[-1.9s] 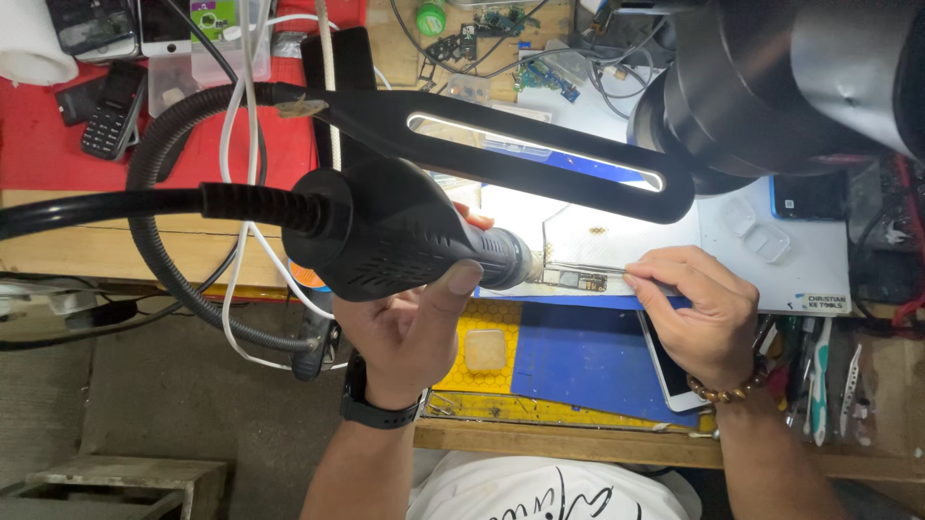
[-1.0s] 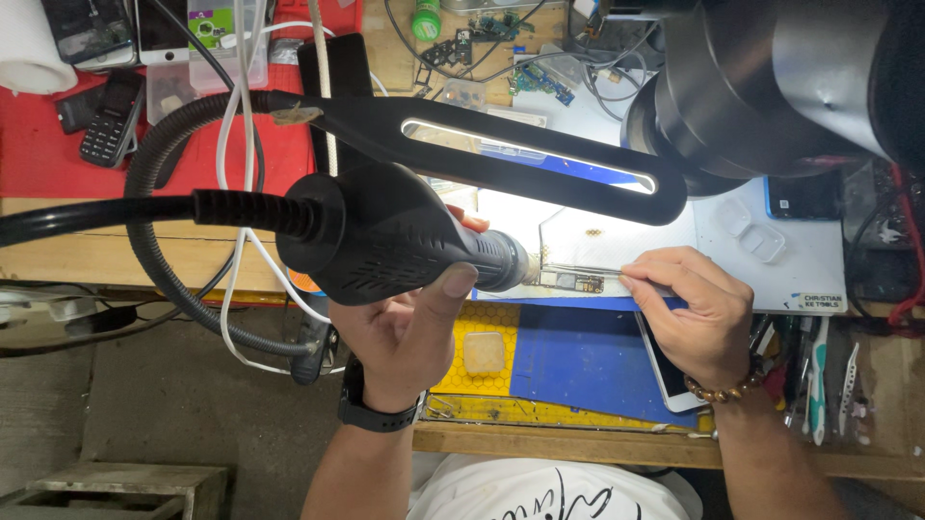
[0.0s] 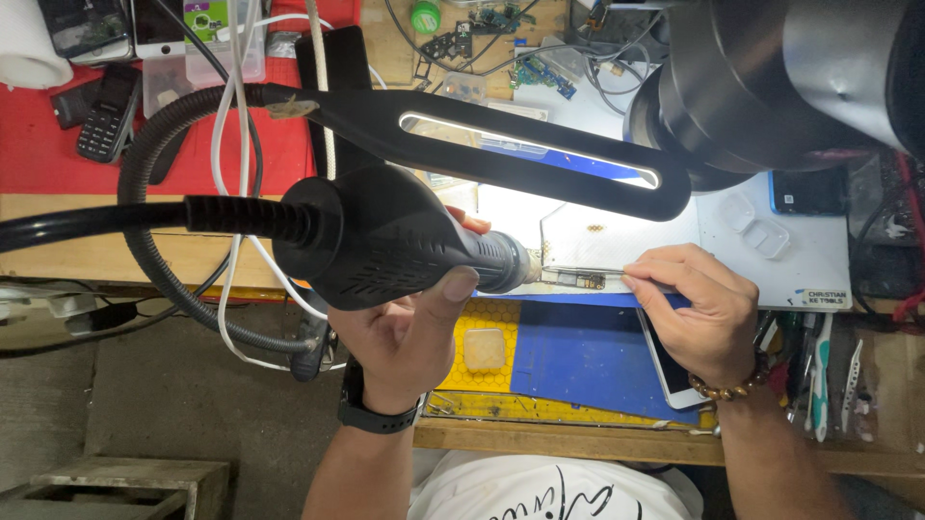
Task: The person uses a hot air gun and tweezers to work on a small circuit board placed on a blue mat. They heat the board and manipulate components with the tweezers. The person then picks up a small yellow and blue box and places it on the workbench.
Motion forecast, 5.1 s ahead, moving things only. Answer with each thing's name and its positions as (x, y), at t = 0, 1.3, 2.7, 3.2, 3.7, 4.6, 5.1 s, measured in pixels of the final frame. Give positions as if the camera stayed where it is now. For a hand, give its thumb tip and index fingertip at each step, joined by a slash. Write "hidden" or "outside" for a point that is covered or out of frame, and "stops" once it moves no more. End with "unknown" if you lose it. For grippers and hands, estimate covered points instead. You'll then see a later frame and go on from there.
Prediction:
black hot air gun: (389, 240) (389, 243) (425, 248) (438, 246) (453, 250) stops
metal tweezers: (608, 272) (608, 271) (623, 285) (629, 289) stops
left hand: (474, 279)/(448, 240) (474, 281)/(450, 246) (510, 286)/(483, 250) (526, 292)/(497, 248) (538, 296)/(512, 257) stops
right hand: (630, 273)/(633, 271) (631, 272)/(634, 271) (649, 285)/(655, 284) (653, 287)/(660, 288) (663, 291)/(670, 289) stops

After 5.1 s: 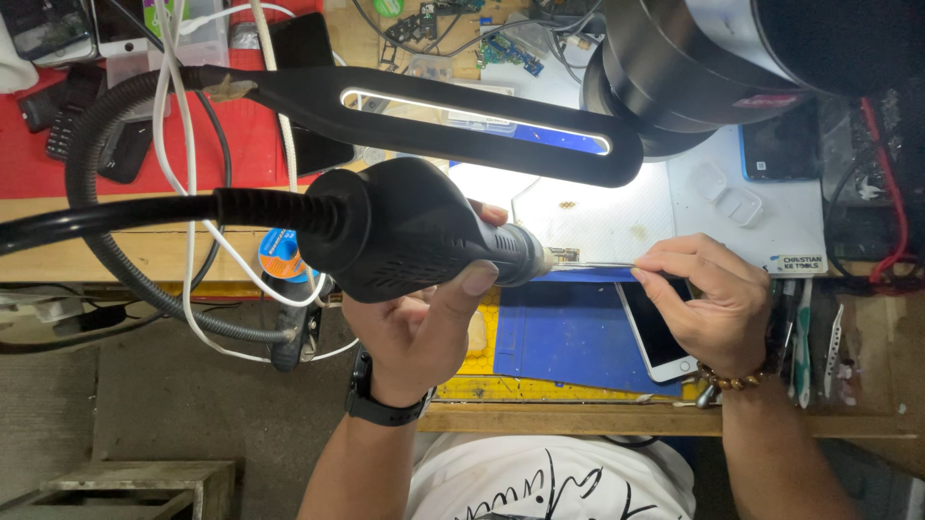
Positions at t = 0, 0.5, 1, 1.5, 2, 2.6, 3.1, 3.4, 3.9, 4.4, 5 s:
left hand: (495, 276)/(463, 233) (489, 273)/(449, 221) (489, 273)/(449, 220) (492, 272)/(457, 224) (496, 264)/(462, 213) (496, 266)/(462, 215) (496, 267)/(462, 216) (497, 263)/(466, 217) (491, 264)/(457, 214) (491, 264)/(457, 214) (498, 263)/(464, 211)

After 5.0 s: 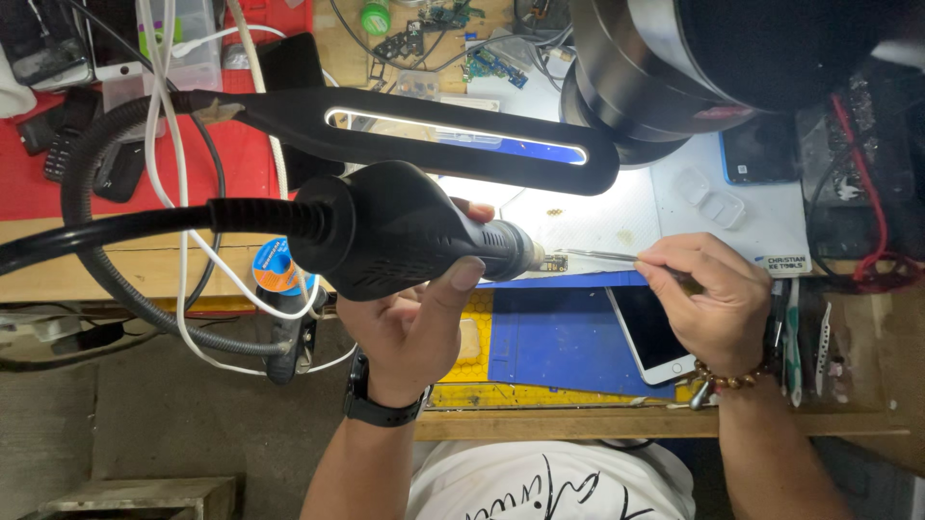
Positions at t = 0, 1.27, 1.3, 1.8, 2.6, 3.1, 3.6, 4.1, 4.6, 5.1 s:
black hot air gun: (396, 233) (433, 236) (432, 236) (438, 236) (417, 233) (417, 236) (417, 238) (425, 240) stops
left hand: (482, 268)/(446, 218) (514, 277)/(479, 227) (513, 278)/(478, 230) (519, 278)/(488, 230) (505, 270)/(474, 221) (505, 273)/(470, 219) (505, 274)/(473, 225) (506, 284)/(478, 240) stops

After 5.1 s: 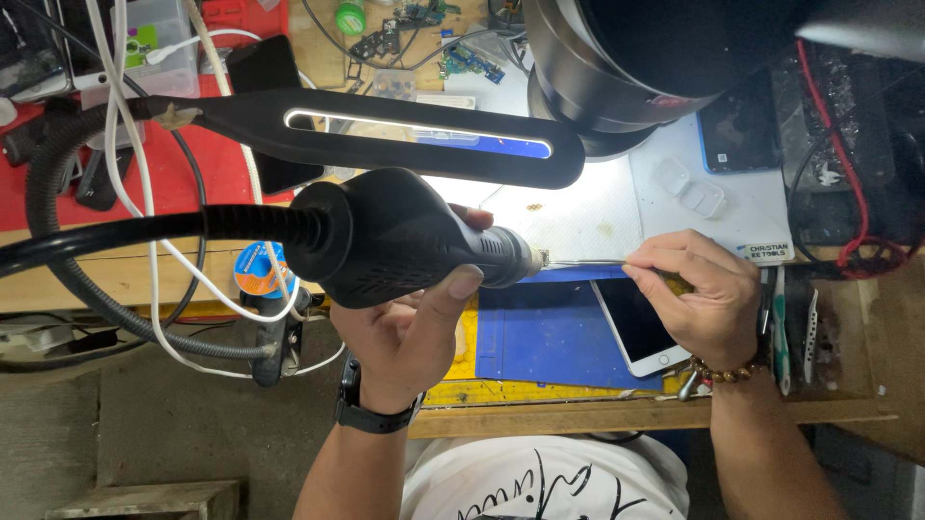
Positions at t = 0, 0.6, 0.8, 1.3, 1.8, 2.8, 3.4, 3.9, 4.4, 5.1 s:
black hot air gun: (396, 240) (395, 243) (395, 243) (394, 243) (397, 243) (395, 244) (395, 243) (391, 231) (310, 241) (274, 249)
metal tweezers: (607, 263) (608, 262) (608, 262) (608, 261) (608, 263) (608, 262) (609, 260) (614, 259) (598, 247) (562, 256)
small phone circuit board: (545, 257) (545, 257) (545, 257) (545, 257) (545, 257) (545, 257) (545, 257) (545, 257) (545, 257) (499, 255)
left hand: (480, 278)/(450, 239) (482, 280)/(448, 233) (482, 280)/(448, 232) (482, 280)/(448, 236) (484, 280)/(449, 236) (480, 282)/(446, 235) (478, 282)/(447, 238) (476, 264)/(445, 224) (404, 265)/(375, 237) (373, 275)/(336, 243)
right hand: (632, 261)/(635, 260) (632, 260)/(634, 261) (631, 261)/(635, 261) (632, 260)/(635, 259) (631, 259)/(636, 260) (631, 260)/(636, 261) (633, 258)/(637, 256) (635, 255)/(640, 254) (619, 251)/(627, 247) (587, 261)/(591, 252)

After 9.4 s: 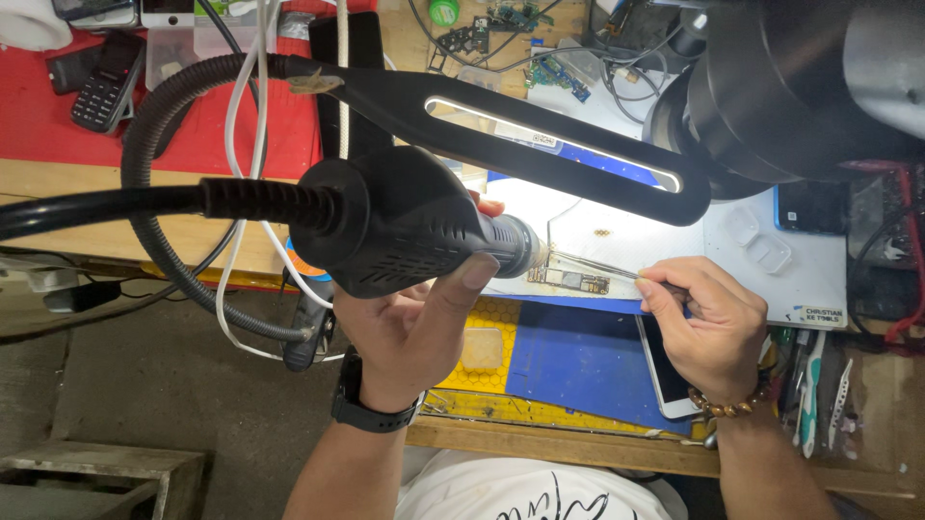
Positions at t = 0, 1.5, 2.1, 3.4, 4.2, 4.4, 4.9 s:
black hot air gun: (405, 225) (398, 231) (392, 238) (396, 249) stops
left hand: (491, 268)/(460, 223) (488, 274)/(460, 234) (483, 279)/(455, 240) (485, 289)/(455, 253) stops

